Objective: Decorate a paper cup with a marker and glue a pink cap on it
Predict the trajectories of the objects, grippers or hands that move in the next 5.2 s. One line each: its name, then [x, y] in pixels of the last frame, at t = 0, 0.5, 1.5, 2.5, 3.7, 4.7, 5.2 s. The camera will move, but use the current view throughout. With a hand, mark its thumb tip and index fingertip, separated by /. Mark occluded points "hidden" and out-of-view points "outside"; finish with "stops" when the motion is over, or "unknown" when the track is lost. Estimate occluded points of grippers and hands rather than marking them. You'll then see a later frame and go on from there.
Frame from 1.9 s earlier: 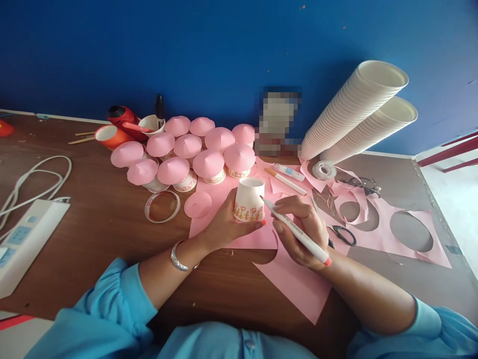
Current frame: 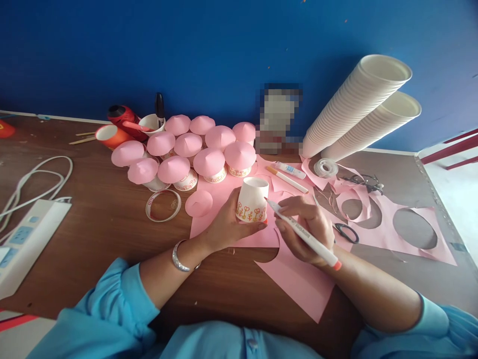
white marker with red-orange end: [305, 235] [294, 238] [291, 234] [297, 224] [296, 231] [271, 240] [269, 245]
right hand: [277, 219]/[281, 216] [271, 218]/[269, 219] [271, 215]/[269, 213] [276, 205]/[277, 208] [274, 214]/[274, 216] [262, 216]/[252, 215] [254, 222]/[252, 222]

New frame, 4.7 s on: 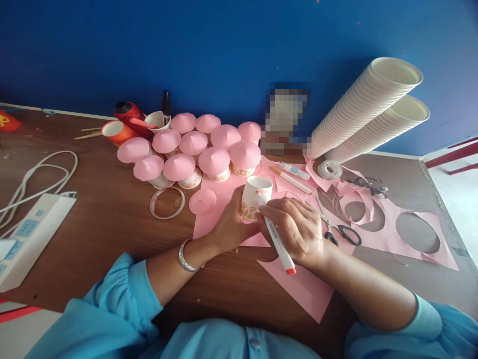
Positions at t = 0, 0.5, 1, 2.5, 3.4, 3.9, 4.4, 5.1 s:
white marker with red-orange end: [277, 239] [274, 244] [276, 245] [286, 234] [288, 236] [311, 225] [311, 223] [310, 221]
left hand: [273, 227]/[257, 197] [266, 225]/[254, 197] [267, 224]/[253, 198] [271, 215]/[255, 192] [269, 215]/[256, 192] [271, 219]/[260, 193] stops
right hand: [267, 216]/[259, 214] [259, 221]/[258, 221] [261, 223]/[258, 221] [272, 214]/[268, 214] [274, 215]/[268, 212] [295, 220]/[290, 208] [295, 221]/[292, 209] [295, 223]/[295, 209]

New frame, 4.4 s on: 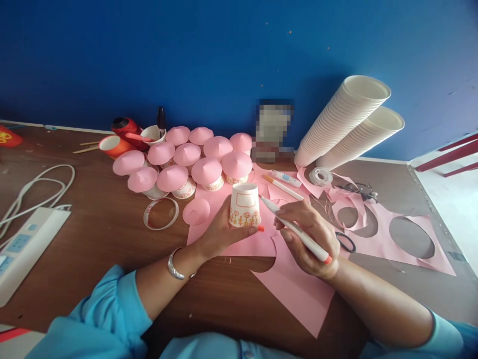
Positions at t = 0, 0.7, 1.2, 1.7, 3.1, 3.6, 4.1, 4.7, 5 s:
white marker with red-orange end: [296, 230] [296, 228] [299, 217] [294, 218] [317, 224] [300, 242] [293, 238] stops
left hand: [260, 228]/[251, 203] [259, 230]/[252, 203] [260, 229]/[251, 202] [258, 228]/[251, 202] [239, 216]/[252, 208] [244, 216]/[251, 204] [249, 219]/[254, 204] [253, 221]/[258, 209] [249, 221]/[254, 207]
right hand: [282, 229]/[277, 217] [283, 231]/[281, 217] [284, 226]/[276, 211] [284, 228]/[275, 205] [292, 244]/[298, 208] [284, 236]/[281, 228] [280, 232]/[275, 224] stops

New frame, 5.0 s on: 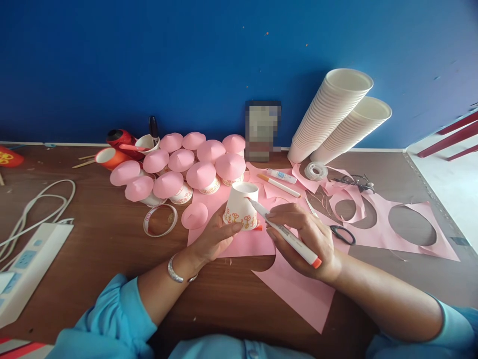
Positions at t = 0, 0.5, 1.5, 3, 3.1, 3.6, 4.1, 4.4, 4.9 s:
white marker with red-orange end: [285, 233] [289, 225] [286, 231] [278, 240] [279, 240] [276, 244] [272, 244] stops
left hand: [244, 222]/[249, 208] [239, 220]/[246, 202] [235, 217]/[244, 206] [245, 220]/[244, 204] stops
right hand: [273, 229]/[267, 222] [274, 222]/[273, 215] [273, 225]/[269, 221] [268, 234]/[261, 226] [269, 235]/[263, 227] [266, 236]/[260, 230] [267, 238]/[256, 229] [264, 242]/[256, 233] [264, 243]/[255, 236]

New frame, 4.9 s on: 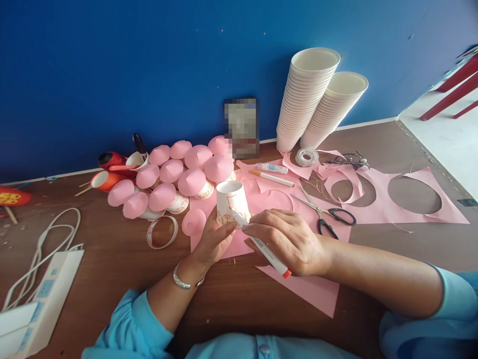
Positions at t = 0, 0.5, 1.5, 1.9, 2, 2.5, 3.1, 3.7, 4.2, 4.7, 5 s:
white paper cup with flower drawings: [232, 203] [232, 204] [226, 204] [226, 204] [226, 204] [229, 204] [235, 208] [234, 208] [238, 212] stops
white marker with red-orange end: [260, 243] [260, 244] [266, 233] [266, 233] [267, 233] [274, 228] [271, 235] [271, 239] [267, 245] stops
left hand: [238, 220]/[239, 208] [238, 220]/[239, 208] [228, 217]/[234, 196] [227, 218]/[233, 196] [226, 218]/[233, 196] [228, 220]/[233, 196] [244, 227]/[242, 206] [238, 224]/[242, 205] [249, 236]/[247, 214] [250, 232]/[248, 208] [250, 232]/[248, 209]
right hand: [255, 240]/[243, 234] [255, 240]/[243, 234] [263, 229]/[246, 221] [263, 228]/[249, 221] [263, 228]/[249, 221] [265, 228]/[254, 219] [262, 233]/[254, 225] [262, 234]/[252, 228] [259, 239]/[248, 237] [258, 237]/[249, 236] [258, 237]/[243, 233]

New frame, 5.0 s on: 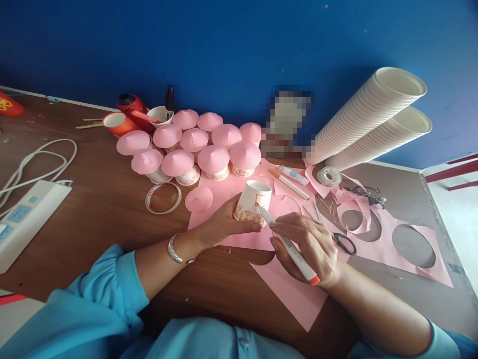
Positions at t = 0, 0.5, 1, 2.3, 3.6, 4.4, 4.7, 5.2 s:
right hand: [276, 236]/[269, 227] [279, 238]/[271, 231] [277, 233]/[274, 230] [277, 233]/[274, 228] [279, 235]/[274, 230] [279, 234]/[274, 224] [277, 235]/[274, 228] [282, 234]/[279, 229]

